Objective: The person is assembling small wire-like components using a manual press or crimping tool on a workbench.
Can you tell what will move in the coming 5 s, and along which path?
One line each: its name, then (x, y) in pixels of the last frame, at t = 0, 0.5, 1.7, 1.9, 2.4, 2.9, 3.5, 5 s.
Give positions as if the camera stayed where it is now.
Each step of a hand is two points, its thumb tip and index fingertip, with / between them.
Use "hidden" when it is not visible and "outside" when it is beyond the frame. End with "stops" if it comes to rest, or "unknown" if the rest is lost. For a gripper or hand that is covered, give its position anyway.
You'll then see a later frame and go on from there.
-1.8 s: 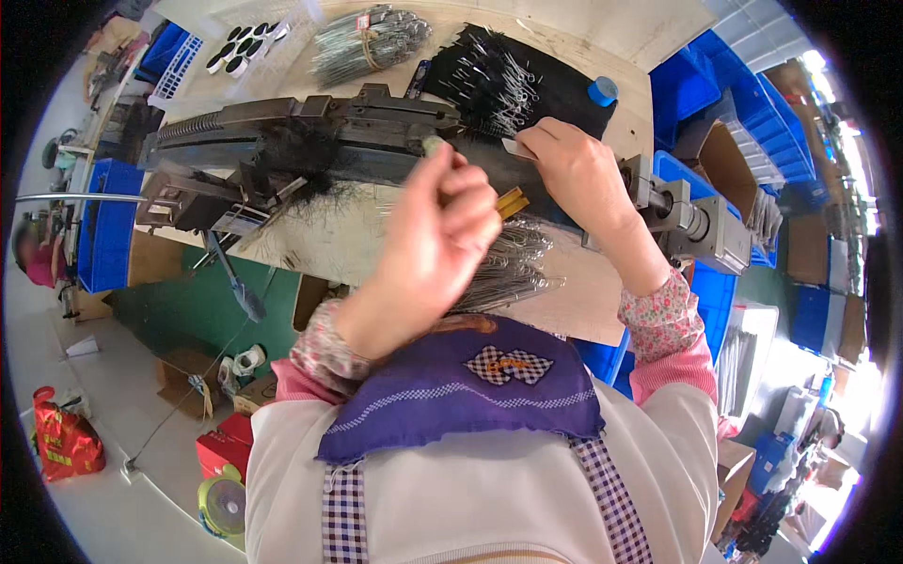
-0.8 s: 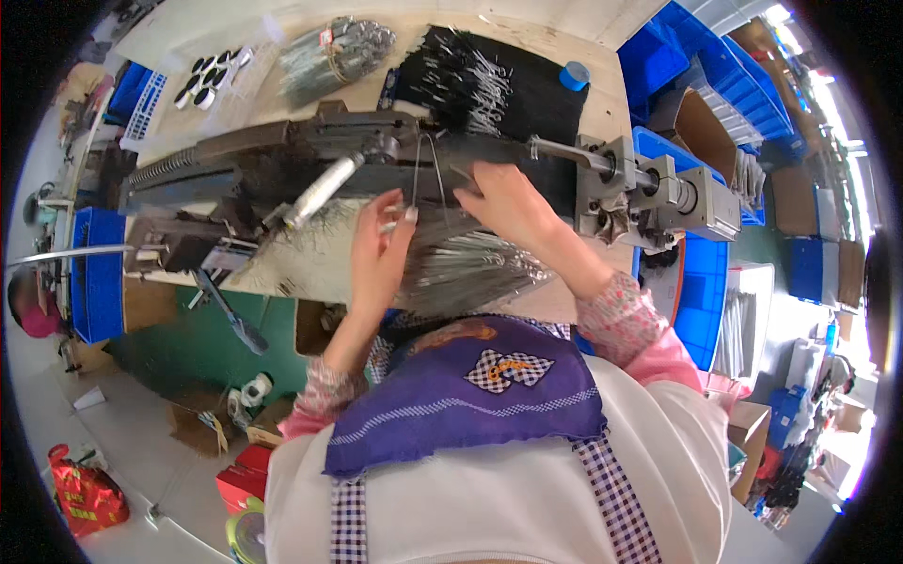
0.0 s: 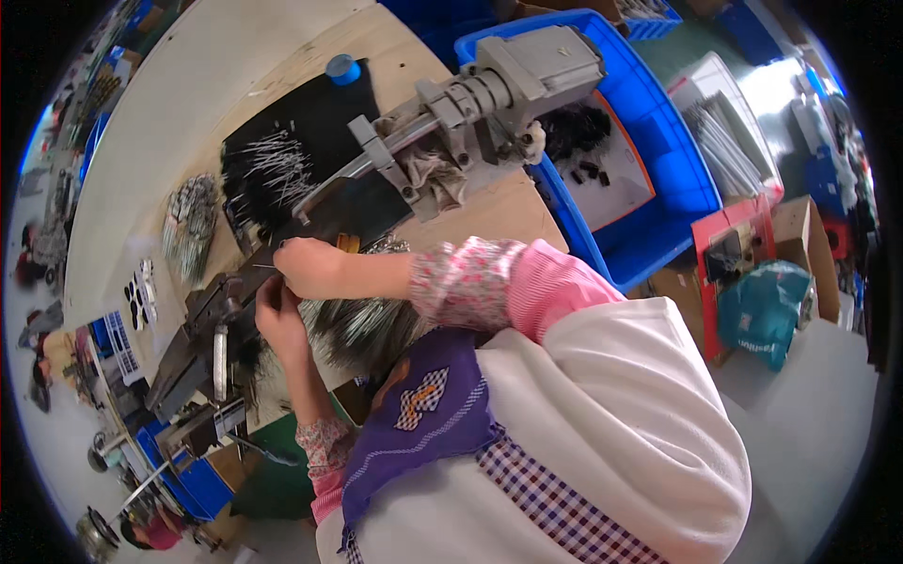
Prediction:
small yellow tray: (347, 244) (347, 244) (347, 244) (347, 244) (347, 244) (357, 229) (394, 217) (250, 262)
flat metal strip: hidden (330, 235) (263, 231) (261, 219) (262, 247) (304, 219) (383, 176) (250, 247)
silver clamp lever: (220, 361) (220, 361) (220, 361) (238, 346) (283, 311) (291, 306) stops
U-shaped wire: (265, 266) (336, 227) (266, 238) (256, 240) (259, 251) (288, 218) stops
left hand: (291, 283)/(283, 278) (325, 250)/(336, 252) (251, 261)/(250, 255) (233, 317)/(230, 305) (292, 292)/(300, 288) (240, 372)/(255, 360) (298, 221)/(319, 234) (229, 295)/(257, 242)
right hand: (296, 285)/(292, 274) (339, 223)/(335, 215) (263, 237)/(252, 232) (254, 244)/(244, 237) (258, 258)/(253, 248) (359, 217)/(349, 213) (368, 196)/(364, 184) (266, 237)/(253, 237)

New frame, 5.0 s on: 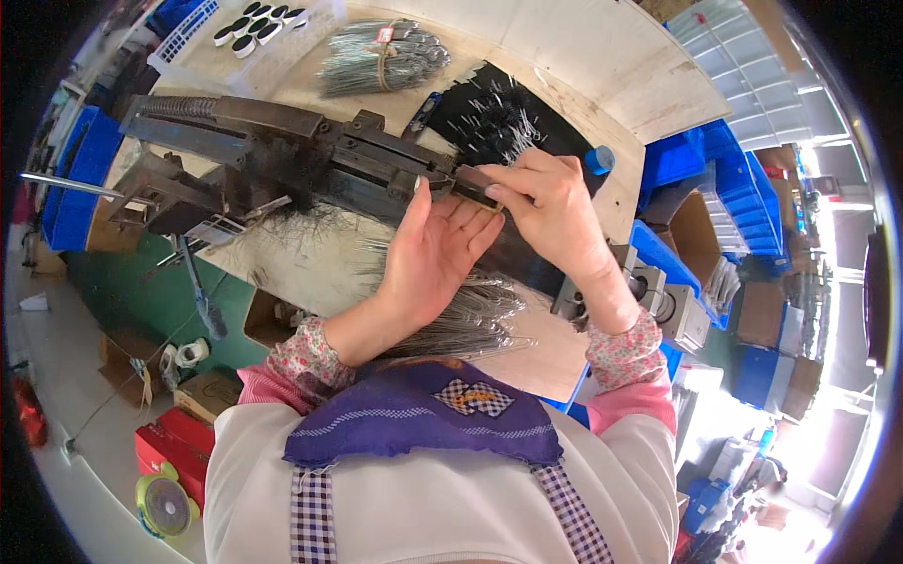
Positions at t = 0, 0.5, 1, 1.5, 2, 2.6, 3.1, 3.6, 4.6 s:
small yellow tray: (477, 190) (480, 197) (483, 193) (478, 188) (496, 217) (495, 250) stops
flat metal strip: (480, 179) (493, 179) (494, 185) (495, 269) (494, 340) (533, 363) (617, 331) (514, 229) (516, 208)
silver clamp lever: (427, 245) (427, 245) (427, 245) (427, 245) (427, 245) (427, 245) (427, 245) (451, 240) (423, 245)
blue-handled lever: (210, 314) (210, 314) (210, 314) (210, 314) (210, 314) (171, 307) (204, 323) stops
U-shaped wire: hidden hidden hidden hidden hidden (494, 351) (537, 332) (470, 242) (491, 197)
left hand: (419, 175)/(486, 183) (418, 180)/(490, 185) (419, 173)/(489, 185) (407, 171)/(474, 193) (464, 205)/(490, 210) (182, 297)/(144, 283) (475, 351)/(486, 330) (469, 275)/(477, 297) (461, 195)/(475, 187)
right hand: (502, 196)/(496, 181) (513, 197)/(500, 182) (517, 200)/(501, 183) (510, 208)/(517, 180) (507, 340)/(509, 325) (516, 361)/(522, 352) (574, 324)/(577, 305) (535, 233)/(532, 220) (512, 206)/(511, 193)

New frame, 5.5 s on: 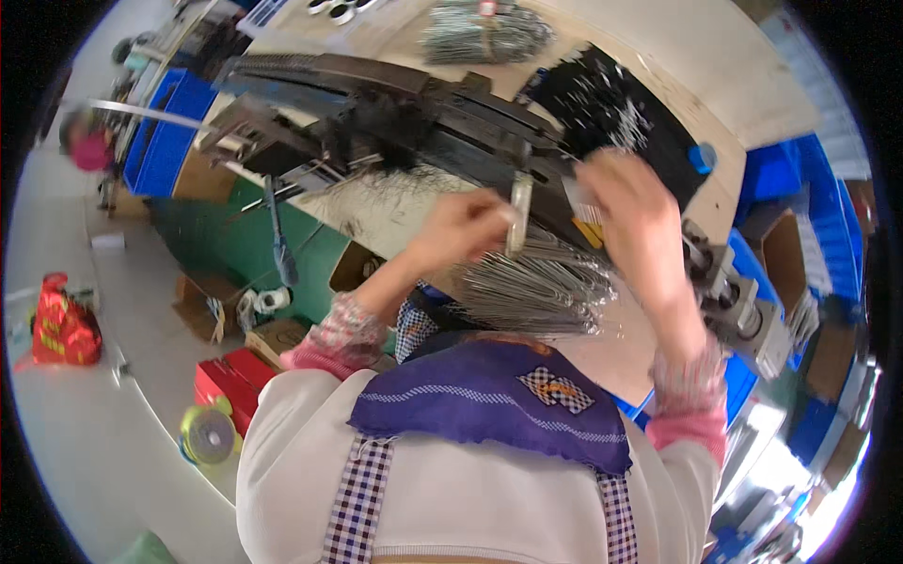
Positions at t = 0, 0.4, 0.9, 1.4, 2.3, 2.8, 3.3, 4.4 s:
small yellow tray: (588, 230) (600, 225) (632, 280) (709, 248) (600, 167) (586, 169) (586, 163) hidden
flat metal strip: (581, 199) hidden hidden hidden (635, 142) (599, 153) (606, 164) hidden
blue-handled lever: (284, 261) (271, 223) (311, 248) stops
left hand: (492, 206)/(489, 213) (293, 216)/(281, 208) (375, 151)/(399, 163) (639, 222)/(631, 249) (598, 170)/(617, 195) (530, 144)/(599, 164) (536, 137)/(600, 157) (590, 195)/(598, 198)
right hand: (590, 196)/(589, 185) (602, 210)/(619, 209) (631, 262)/(641, 264) (721, 228)/(712, 231) (621, 159)/(607, 143) (623, 188)/(610, 162) (627, 180)/(620, 160) (626, 255)/(623, 208)

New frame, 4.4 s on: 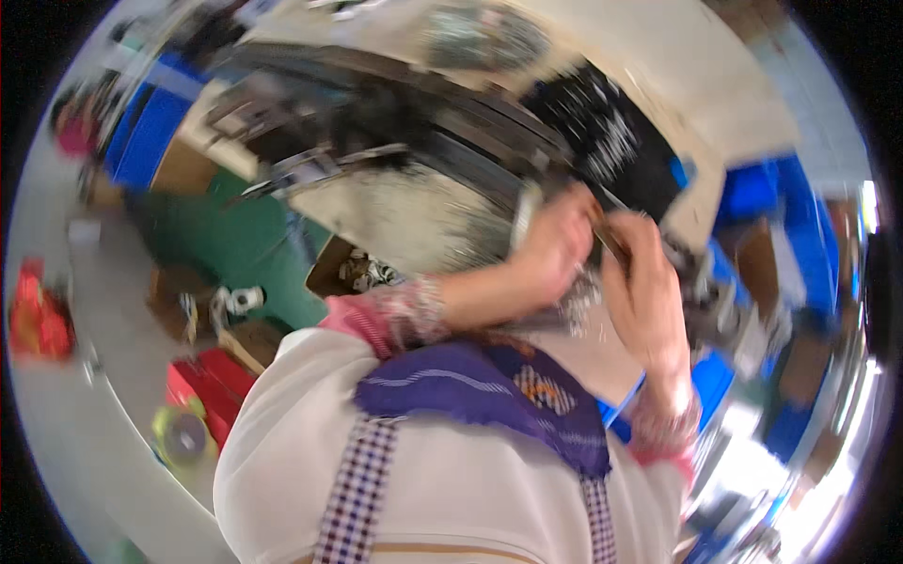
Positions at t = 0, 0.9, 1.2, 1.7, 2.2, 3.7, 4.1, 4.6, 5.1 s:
flat metal strip: hidden hidden (372, 154) (361, 131) (410, 174) (644, 227) (593, 212) (585, 187) (576, 160)
silver clamp lever: (526, 211) (526, 211) (526, 211) (526, 211) (526, 211) (526, 211) (445, 138) (430, 156) (447, 157)
U-shaped wire: hidden hidden hidden hidden hidden hidden (413, 107) (628, 224) (581, 157)
left hand: (576, 199)/(583, 202) (347, 191)/(338, 171) (350, 191)/(344, 168) (347, 196)/(345, 165) (306, 228)/(299, 191) (499, 241)/(505, 251) (392, 144)/(418, 138) (607, 234)/(597, 242) (489, 165)/(502, 169)
right hand: (613, 253)/(612, 210) (339, 158)/(344, 136) (342, 150)/(349, 140) (325, 152)/(345, 137) (363, 188)/(387, 157) (650, 240)/(650, 221) (613, 221)/(608, 210) (631, 216)/(638, 202) (567, 154)/(568, 142)

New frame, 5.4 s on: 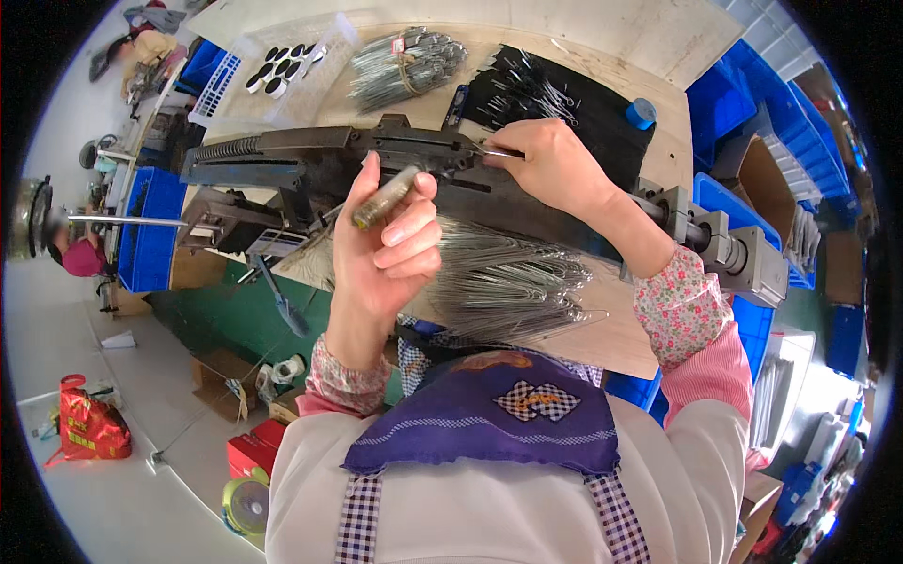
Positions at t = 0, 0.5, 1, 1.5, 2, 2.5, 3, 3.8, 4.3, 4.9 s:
small yellow tray: hidden hidden (563, 256) (640, 175) (543, 161) (527, 164) (512, 159) (507, 157) (503, 159) (513, 182)
flat metal strip: (502, 152) (521, 221) (600, 193) (682, 168) (564, 133) (565, 149) (550, 148) (524, 147) (545, 141) (564, 190)
silver clamp lever: (387, 199) (459, 226) stops
U-shaped wire: (481, 149) (506, 169) stops
left hand: (368, 158)/(410, 183) (434, 233)/(436, 244) (329, 223)/(345, 228) (527, 166)/(538, 189) (524, 163)/(538, 184) (516, 169)/(533, 190) (471, 147)/(541, 153) (445, 151)/(517, 149) (428, 159)/(507, 157) (479, 172)/(511, 172)
right hand: (493, 157)/(495, 146) (528, 215)/(506, 192) (574, 242)/(586, 236) (649, 170)/(640, 155) (552, 150)/(542, 140) (542, 164)/(534, 158) (560, 129)/(545, 109) (543, 155)/(531, 145) (549, 140)/(544, 114) (570, 262)/(557, 217)

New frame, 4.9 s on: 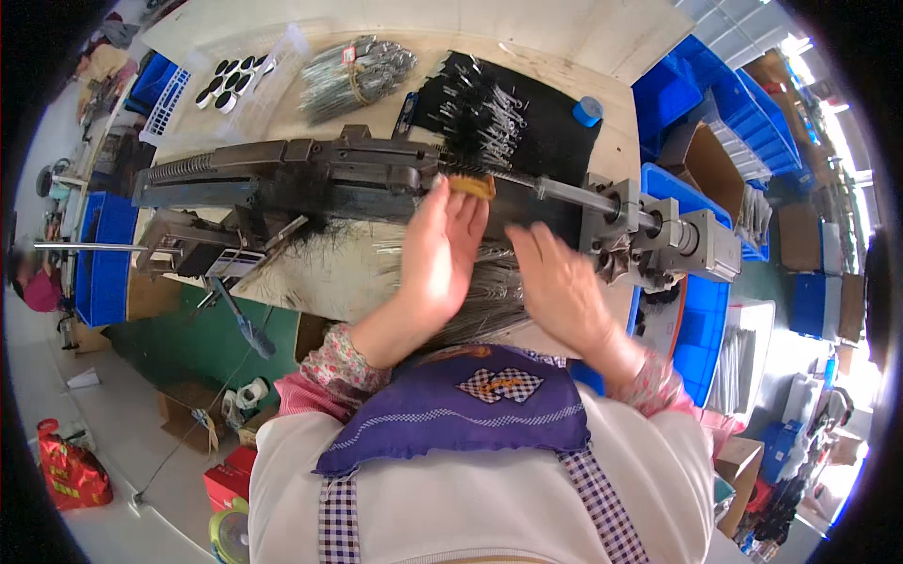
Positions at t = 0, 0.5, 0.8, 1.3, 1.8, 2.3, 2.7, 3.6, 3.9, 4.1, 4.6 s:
small yellow tray: (471, 185) (489, 212) stops
flat metal strip: (523, 190) (530, 220) (537, 232) stops
silver clamp lever: (423, 233) (423, 233) (444, 211) (337, 218) stops
bunch of black wire brushes: (480, 116) (480, 116) (480, 116) (480, 116) (488, 116) (462, 113) (440, 129) (437, 106) (567, 51) (620, 157) (657, 321)
left hand: (438, 177)/(469, 175) (386, 261)/(406, 249) (449, 197)/(455, 213) (420, 276)/(432, 301) (490, 117)/(476, 80) (462, 125)/(454, 101) (425, 134)/(419, 114) (392, 157)/(371, 130) (376, 217)/(369, 209) (403, 200)/(402, 178) (425, 230)/(426, 186)
right hand: (530, 259)/(515, 217) (531, 248)/(530, 221) (524, 186)/(521, 179) (533, 126)/(534, 123) (503, 87)/(499, 88) (463, 139)/(466, 79) (461, 169)/(437, 86) (475, 136)/(453, 60) (605, 80)/(607, 10) (767, 220)/(799, 179) (638, 337)/(670, 325)

